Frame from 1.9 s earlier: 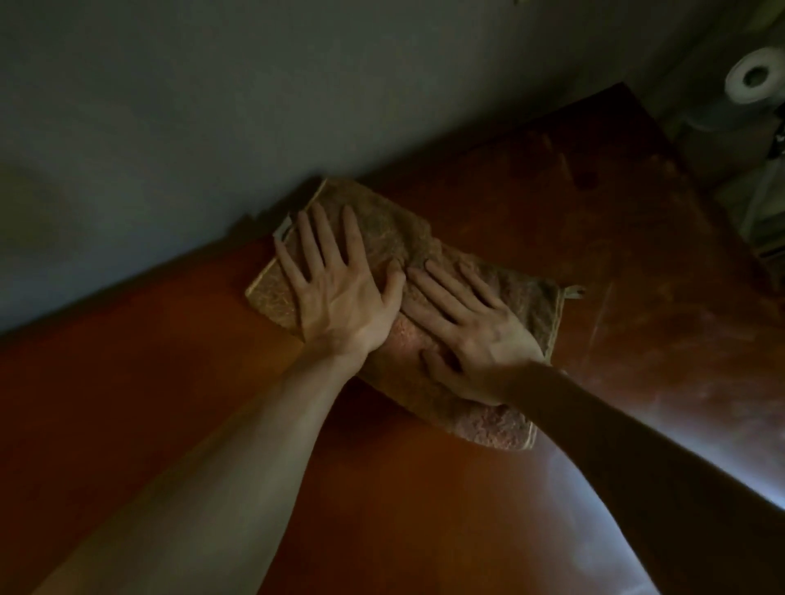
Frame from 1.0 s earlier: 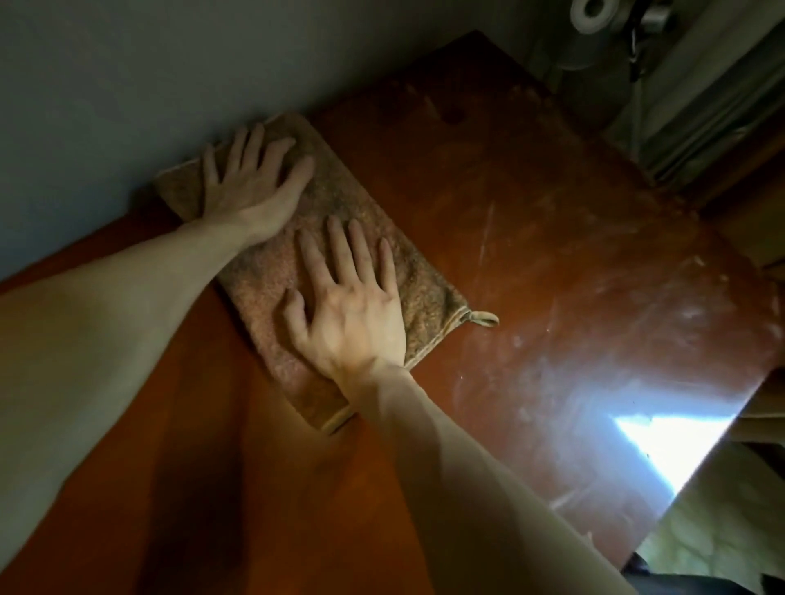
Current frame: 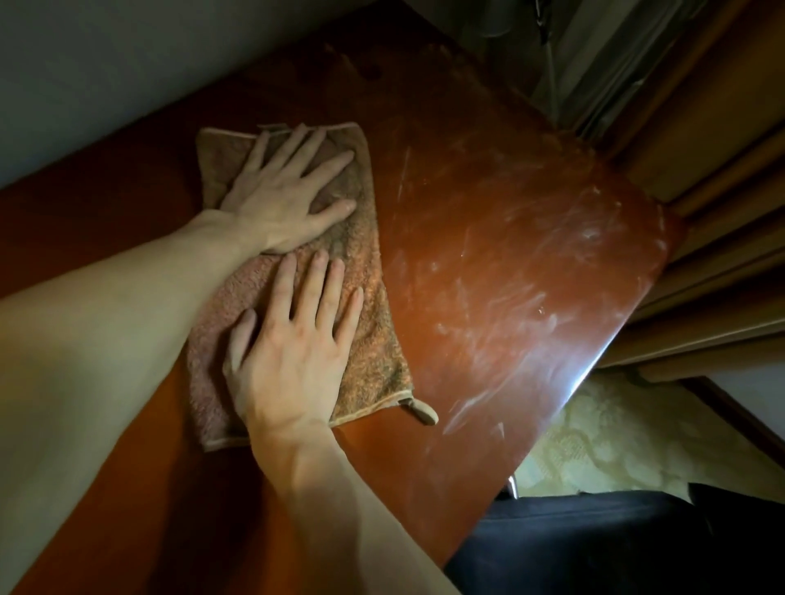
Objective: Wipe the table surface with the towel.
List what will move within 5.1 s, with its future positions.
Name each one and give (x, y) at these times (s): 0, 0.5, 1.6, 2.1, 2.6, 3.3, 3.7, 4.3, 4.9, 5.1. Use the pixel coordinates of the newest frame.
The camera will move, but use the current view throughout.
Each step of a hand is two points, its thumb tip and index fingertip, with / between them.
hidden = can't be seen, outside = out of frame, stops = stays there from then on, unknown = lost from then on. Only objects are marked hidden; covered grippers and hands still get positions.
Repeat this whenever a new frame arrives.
brown towel: (292, 276) (343, 340) (423, 380) (450, 346) (471, 326) (480, 311) (480, 306) (472, 281) (469, 284) (463, 279)
left hand: (352, 198)/(347, 147) (410, 261)/(411, 200) (443, 281)/(415, 229) (449, 279)/(451, 224) (455, 267)/(447, 211) (454, 254)/(436, 199) (452, 254)/(434, 198) (435, 238)/(400, 191) (433, 275)/(446, 217) (423, 268)/(431, 211)
right hand: (254, 312)/(299, 254) (304, 385)/(348, 326) (437, 437)/(440, 365) (488, 403)/(478, 332) (519, 377)/(492, 313) (513, 320)/(528, 259) (499, 291)/(553, 256) (487, 255)/(525, 205) (489, 250)/(521, 203) (475, 241)/(506, 197)

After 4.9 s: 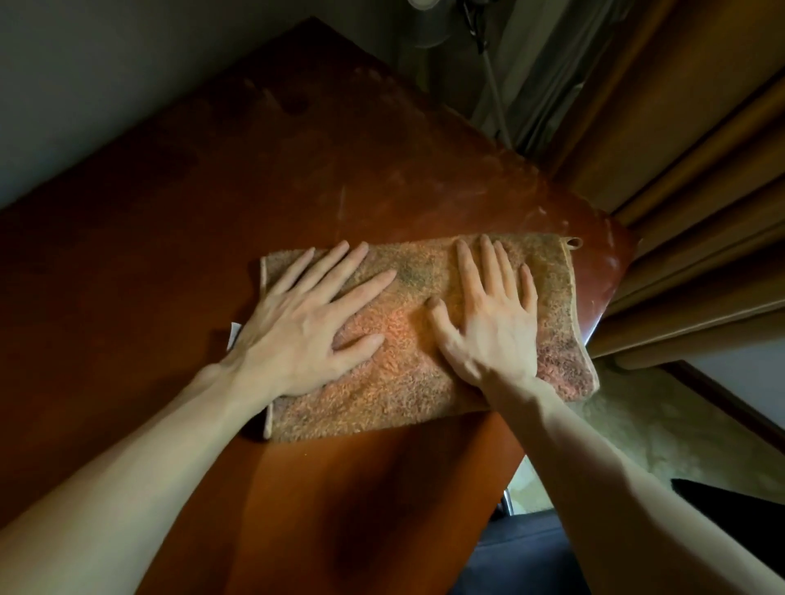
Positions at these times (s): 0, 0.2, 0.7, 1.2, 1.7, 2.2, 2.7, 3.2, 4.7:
brown towel: (420, 334) (413, 328) (300, 256) (276, 226) (292, 217) (286, 202) (293, 185) (298, 163) (339, 131)
left hand: (379, 330)/(388, 265) (368, 325)/(371, 261) (245, 259)/(241, 200) (247, 220)/(182, 179) (245, 193)/(162, 181) (248, 166)/(169, 148) (260, 144)/(188, 119) (277, 115)/(221, 78) (335, 75)/(293, 23)
right hand: (437, 295)/(467, 239) (421, 287)/(451, 233) (294, 214)/(320, 163) (278, 185)/(302, 142) (285, 183)/(304, 142) (311, 200)/(298, 151) (313, 190)/(298, 134) (314, 168)/(314, 115) (340, 130)/(367, 94)

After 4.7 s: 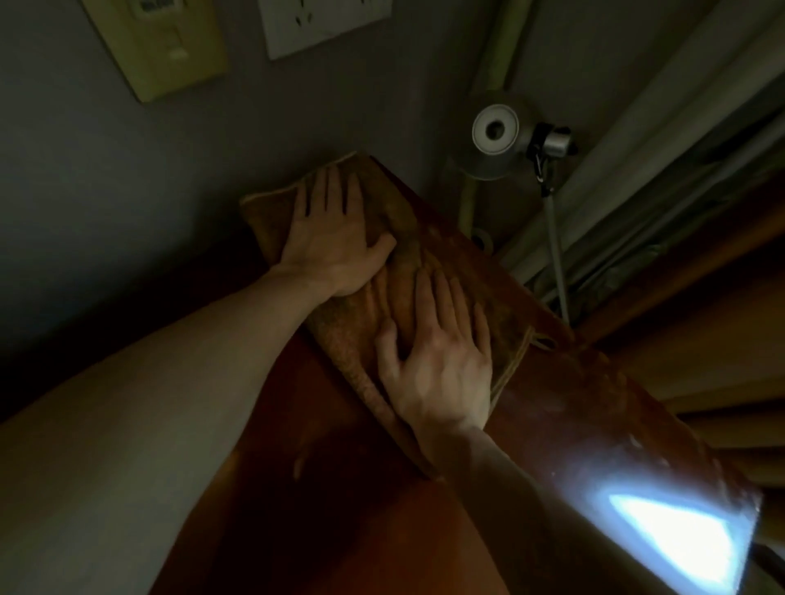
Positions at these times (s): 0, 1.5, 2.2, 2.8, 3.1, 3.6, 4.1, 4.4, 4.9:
brown towel: (386, 301) (396, 294) (432, 339) (471, 384) (493, 410) (532, 452) (579, 513) (605, 547) (643, 582)
left hand: (389, 233)/(349, 171) (417, 220)/(392, 167) (463, 266)/(441, 220) (506, 307)/(484, 256) (533, 333)/(511, 278) (573, 370)/(557, 313) (643, 444)/(618, 364) (672, 470)/(659, 399) (723, 521)/(726, 451)
right hand: (391, 318)/(427, 270) (390, 321)/(419, 250) (429, 377)/(483, 306) (478, 434)/(538, 363) (508, 466)/(568, 394) (551, 518)/(615, 446) (605, 590)/(677, 521) outside/(718, 573) outside

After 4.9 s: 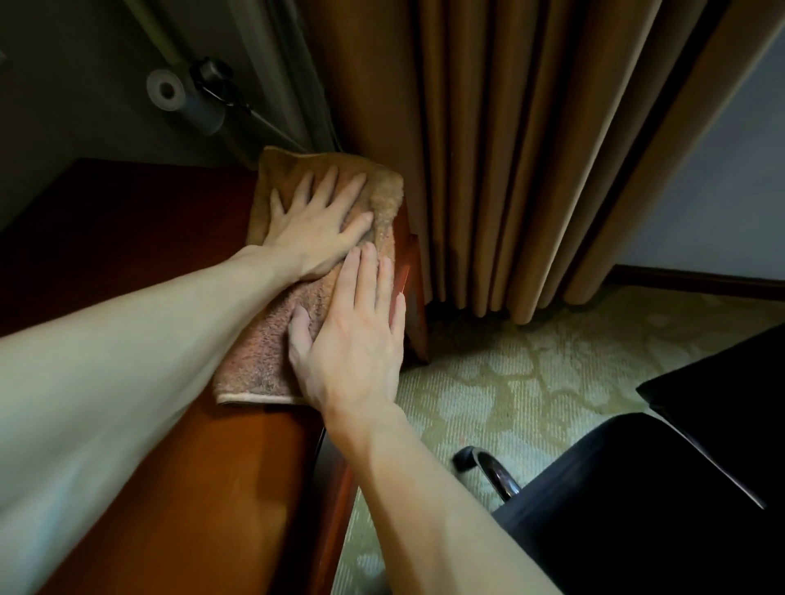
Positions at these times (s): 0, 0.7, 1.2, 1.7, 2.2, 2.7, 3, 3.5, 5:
brown towel: (319, 276) (331, 277) (334, 305) (321, 382) (298, 516) outside outside outside hidden
left hand: (368, 211)/(360, 172) (378, 223)/(374, 183) (395, 268)/(394, 214) (396, 345)/(394, 285) (358, 542)/(361, 478) outside outside outside unknown
right hand: (302, 306)/(361, 246) (317, 309)/(367, 261) (313, 350)/(372, 304) (326, 464)/(336, 414) outside/(302, 572) outside outside outside unknown

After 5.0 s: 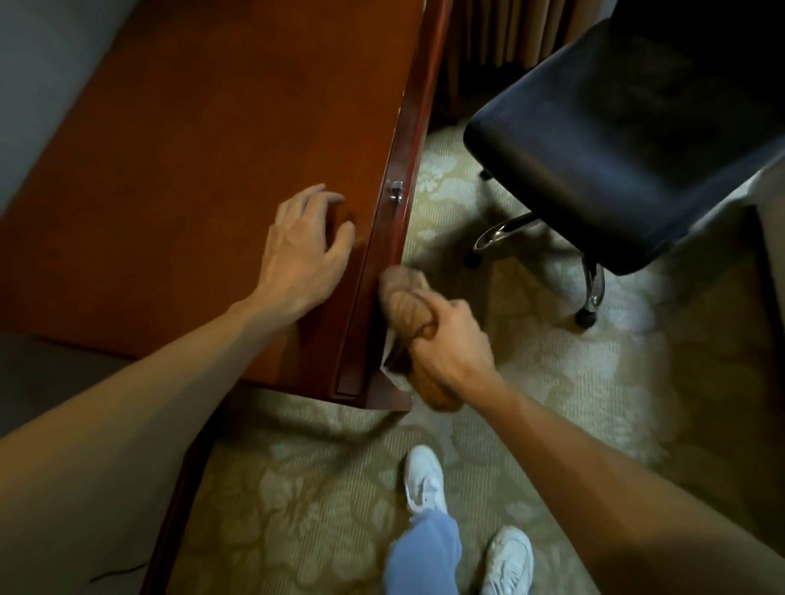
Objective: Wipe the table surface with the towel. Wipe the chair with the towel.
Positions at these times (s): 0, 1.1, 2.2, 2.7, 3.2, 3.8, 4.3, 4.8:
brown towel: (415, 334) (406, 238) (368, 333) (311, 520) hidden hidden hidden hidden
left hand: (347, 219)/(339, 197) (356, 159)/(369, 150) (258, 365)/(259, 339) (38, 469)/(93, 431) unknown
right hand: (418, 338)/(414, 284) (397, 249)/(416, 186) (360, 362)/(373, 285) (312, 518)/(314, 433) unknown

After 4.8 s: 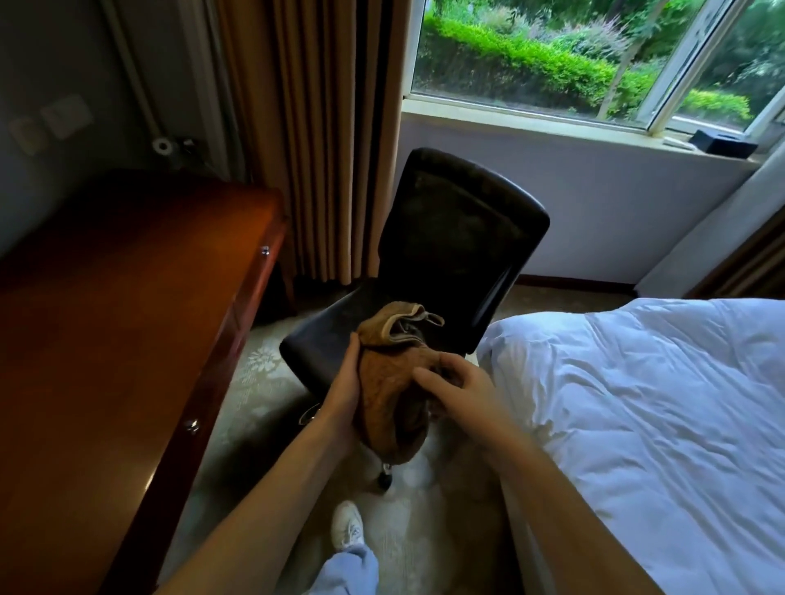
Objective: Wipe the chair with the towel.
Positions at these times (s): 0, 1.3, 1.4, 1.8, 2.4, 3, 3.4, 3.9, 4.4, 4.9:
brown towel: (395, 383) (459, 265) (472, 248) (489, 212) (424, 235) (424, 268) (461, 305) (463, 311) (497, 288) (519, 231)
black swivel chair: (423, 307) (423, 307) (423, 307) (423, 307) (412, 312) (435, 329) (440, 337) (433, 339) (438, 330) (427, 338)
left hand: (358, 334)/(397, 350) (441, 250)/(436, 265) (470, 243)/(455, 248) (478, 211)/(471, 216) (419, 211)/(405, 221) (421, 244)/(407, 259) (462, 280)/(457, 289) (478, 320)/(476, 325) (541, 275)/(527, 283) (528, 212)/(524, 224)
right hand: (413, 373)/(419, 357) (474, 235)/(469, 226) (480, 224)/(477, 214) (504, 177)/(498, 169) (514, 181)/(516, 185) (537, 231)/(548, 245) (556, 239)/(563, 252) (545, 247)/(560, 231) (541, 246)/(535, 221) (534, 200)/(523, 185)

